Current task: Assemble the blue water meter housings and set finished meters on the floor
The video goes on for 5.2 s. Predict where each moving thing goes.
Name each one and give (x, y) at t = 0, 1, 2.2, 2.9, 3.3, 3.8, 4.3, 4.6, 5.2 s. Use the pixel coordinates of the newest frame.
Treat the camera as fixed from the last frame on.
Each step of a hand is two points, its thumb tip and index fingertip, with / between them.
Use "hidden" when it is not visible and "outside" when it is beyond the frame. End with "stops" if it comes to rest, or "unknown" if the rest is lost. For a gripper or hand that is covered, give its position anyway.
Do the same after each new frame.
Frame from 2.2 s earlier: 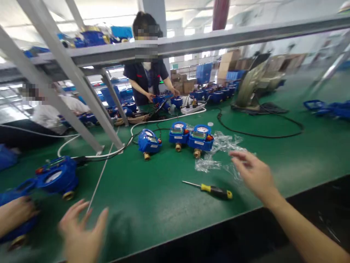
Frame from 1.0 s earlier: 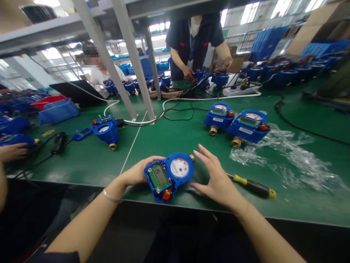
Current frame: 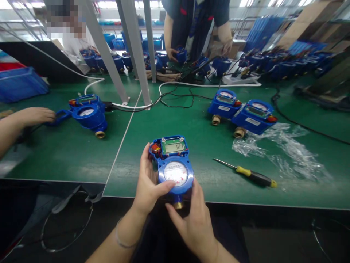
blue water meter: (173, 168) (185, 169) (186, 168) (186, 168) (190, 170) (193, 174) (195, 176) (198, 176) (194, 176)
yellow and black screwdriver: (248, 174) (247, 183) (195, 164) (195, 165) (196, 165) (218, 202) (205, 208) (199, 214) (200, 210)
left hand: (175, 177)/(150, 143) (169, 195)/(188, 182) (168, 164)/(163, 160) (167, 164)/(164, 160) (172, 186)/(173, 169) (168, 186)/(186, 176) (165, 176)/(172, 164) (167, 178)/(172, 166) (164, 178)/(170, 167)
right hand: (171, 201)/(192, 176) (246, 187)/(245, 180) (182, 173)/(190, 170) (182, 174)/(189, 169) (182, 174)/(189, 168) (214, 206)/(211, 202) (208, 216)/(200, 206) (202, 218)/(194, 222) (204, 215)/(195, 217)

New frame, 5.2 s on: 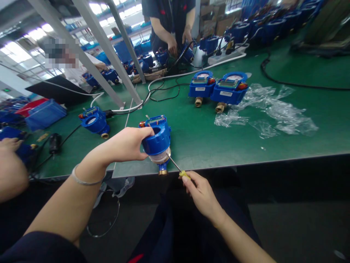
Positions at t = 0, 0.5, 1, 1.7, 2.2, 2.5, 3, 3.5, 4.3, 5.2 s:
yellow and black screwdriver: (184, 175) (194, 172) (184, 173) (181, 176) (182, 176) (179, 173) (178, 174) (176, 176) (219, 139) (219, 139)
left hand: (146, 152)/(149, 144) (147, 152)/(151, 142) (150, 152)/(154, 140) (154, 152)/(154, 141) (152, 153)/(152, 143) (155, 154)/(152, 144) (155, 151)/(153, 142) (158, 149)/(151, 142) (157, 144)/(146, 142) (164, 158)/(155, 144)
right hand: (183, 176)/(179, 181) (195, 174)/(188, 178) (184, 176)/(181, 176) (181, 178)/(178, 175) (182, 180)/(179, 177) (179, 176)/(177, 173) (177, 177)/(177, 174) (177, 180)/(176, 176) (158, 157)/(156, 157) (170, 130)/(171, 135)

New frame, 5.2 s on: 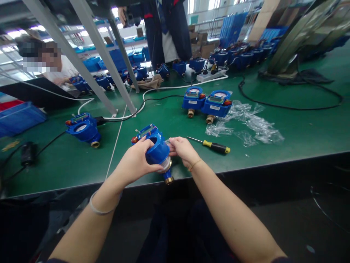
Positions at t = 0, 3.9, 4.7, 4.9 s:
blue water meter: (156, 151) (62, 139) stops
blue water meter: (217, 105) (178, 125) (166, 140) (165, 138)
left hand: (163, 166)/(154, 152) (185, 137)/(165, 120) (160, 156)/(153, 131) (158, 157)/(148, 126)

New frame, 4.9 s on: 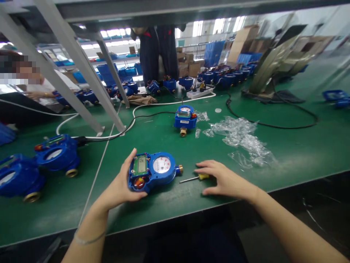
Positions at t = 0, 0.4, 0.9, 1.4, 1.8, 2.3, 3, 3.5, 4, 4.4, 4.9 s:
blue water meter: (154, 171) (155, 170) (151, 179) (149, 180) (149, 181) (147, 180) (150, 180) stops
yellow and black screwdriver: (202, 177) (202, 177) (202, 177) (202, 177) (202, 177) (202, 177) (202, 177) (197, 205) (184, 214) (193, 219) (190, 210)
left hand: (145, 191)/(135, 151) (141, 182)/(140, 151) (137, 178)/(140, 154) (142, 181)/(139, 157) (142, 182)/(140, 157) (149, 191)/(142, 175) (151, 204)/(149, 188) (150, 196)/(141, 181) (150, 190)/(141, 177) stops
right hand: (201, 185)/(194, 168) (176, 191)/(173, 155) (152, 204)/(166, 175) (145, 203)/(162, 178) (145, 202)/(162, 178) (154, 205)/(165, 178) (187, 173)/(189, 162) (197, 208)/(197, 202) (182, 217)/(182, 212) (189, 221)/(189, 215) (186, 212)/(185, 207)

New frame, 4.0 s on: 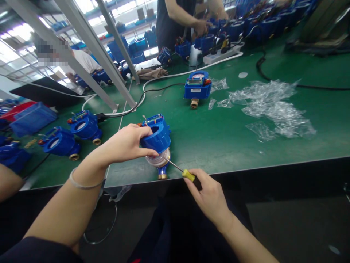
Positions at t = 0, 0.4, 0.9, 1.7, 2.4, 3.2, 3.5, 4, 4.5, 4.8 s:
yellow and black screwdriver: (188, 175) (194, 176) (192, 168) (189, 171) (188, 157) (218, 144) (215, 130) stops
left hand: (156, 153)/(148, 143) (157, 153)/(148, 143) (157, 152)/(148, 144) (159, 152)/(151, 143) (157, 149)/(148, 143) (164, 147)/(155, 142) (163, 142)/(156, 136) (161, 139)/(159, 130) (152, 160)/(150, 158) (151, 158)/(150, 158)
right hand: (187, 178)/(187, 174) (192, 180)/(192, 175) (189, 173)/(188, 169) (190, 174)/(189, 170) (189, 159)/(187, 155) (217, 144)/(221, 140) (172, 155)/(170, 145) (151, 154)/(152, 154) (146, 155)/(147, 153) (143, 156)/(147, 152)

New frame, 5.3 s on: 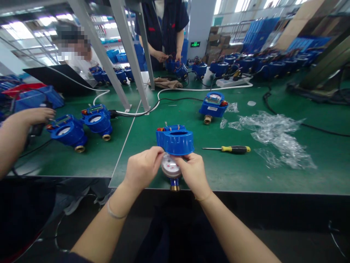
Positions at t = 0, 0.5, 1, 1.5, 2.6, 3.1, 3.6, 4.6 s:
blue water meter: (174, 151) (172, 152) (174, 154) (175, 157) (121, 115) (123, 112) stops
blue water meter: (213, 107) (213, 107) (213, 107) (213, 107) (213, 107) (210, 111) (177, 160) (176, 161)
clear plastic film: (170, 156) (185, 154) (290, 129) hidden hidden hidden hidden hidden
clear plastic film scrap: hidden hidden hidden hidden hidden hidden (162, 190) (195, 112)
left hand: (161, 155)/(161, 151) (173, 138)/(167, 140) (184, 175)/(169, 166) (181, 177)/(166, 157) (132, 123)/(112, 114) (132, 129)/(105, 118) (167, 178)/(161, 137) (201, 109)/(198, 111)
right hand: (170, 154)/(169, 157) (184, 143)/(182, 147) (284, 135)/(280, 132) (256, 149)/(262, 133) (220, 117)/(225, 112) (219, 104)/(215, 107) (180, 138)/(175, 142) (188, 140)/(180, 144)

